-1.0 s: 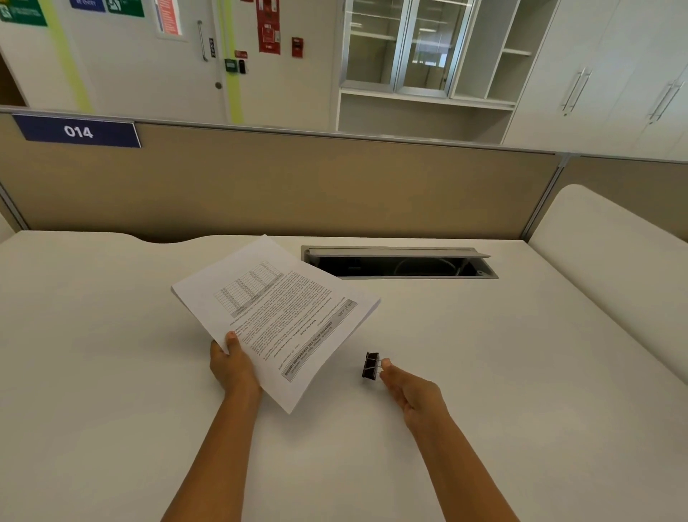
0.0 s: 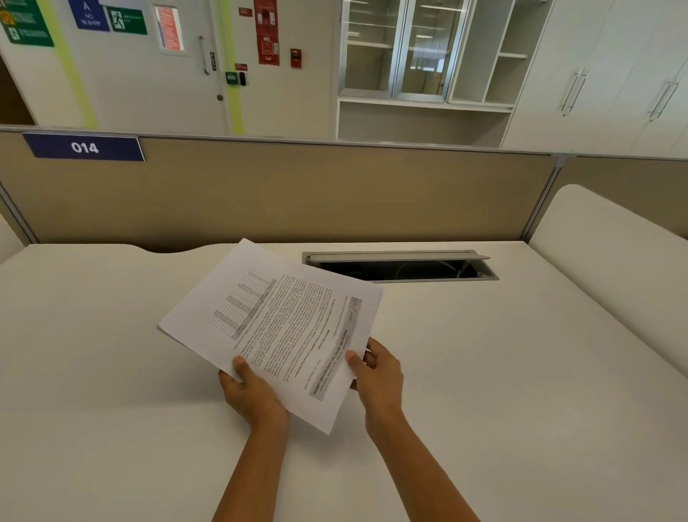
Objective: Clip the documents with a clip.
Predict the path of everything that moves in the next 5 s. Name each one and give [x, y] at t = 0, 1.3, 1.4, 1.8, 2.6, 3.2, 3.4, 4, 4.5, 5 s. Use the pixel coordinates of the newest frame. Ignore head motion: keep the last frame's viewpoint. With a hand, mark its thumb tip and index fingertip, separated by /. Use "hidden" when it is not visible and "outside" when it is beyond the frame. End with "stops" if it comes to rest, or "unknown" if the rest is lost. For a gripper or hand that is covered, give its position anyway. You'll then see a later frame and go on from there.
stack of printed documents: [279, 328] [258, 406] [260, 410] [257, 411] [268, 417] [270, 418] [270, 417] [273, 415] [285, 412] [279, 403]
black binder clip: hidden [377, 368] [377, 368] [376, 372] [387, 381] [387, 381] [392, 392] [375, 310] [358, 306] [355, 310]
left hand: [237, 359]/[237, 353] [294, 310]/[301, 308] [289, 311]/[295, 310] [284, 314]/[290, 313] [296, 320]/[302, 317] [298, 321]/[305, 317] [298, 320]/[304, 317] [300, 321]/[307, 317] [311, 319]/[318, 315] [308, 318]/[317, 310]
right hand: [350, 351]/[350, 333] [379, 329]/[377, 322] [387, 343]/[397, 337] [375, 361]/[388, 375] [381, 377]/[386, 376] [383, 373]/[392, 378] [378, 384]/[392, 380] [385, 316]/[390, 294] [367, 312]/[373, 290] [367, 313]/[367, 285]

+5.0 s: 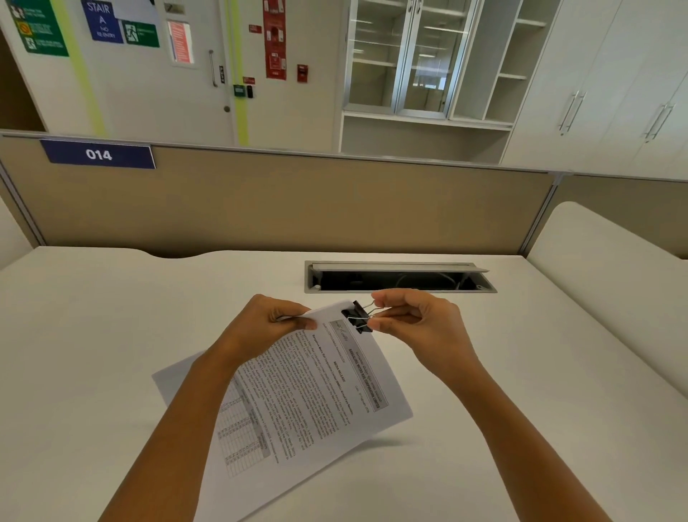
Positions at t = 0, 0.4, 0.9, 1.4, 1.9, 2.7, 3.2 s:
stack of printed documents: [282, 407] [285, 412] [293, 406] [311, 380] [293, 327] [258, 295] [258, 284]
black binder clip: [358, 316] [360, 322] [362, 312] [328, 265] [234, 235] [231, 247] [235, 240]
left hand: [311, 325]/[320, 316] [313, 330]/[321, 321] [320, 324]/[328, 317] [301, 293]/[306, 299] [237, 270]/[241, 276] [204, 319]/[204, 311] [207, 308]/[200, 300]
right hand: [369, 320]/[370, 293] [371, 320]/[371, 292] [375, 309]/[375, 284] [400, 329]/[436, 296] [340, 377]/[347, 354] [287, 322]/[299, 307] [283, 308]/[309, 289]

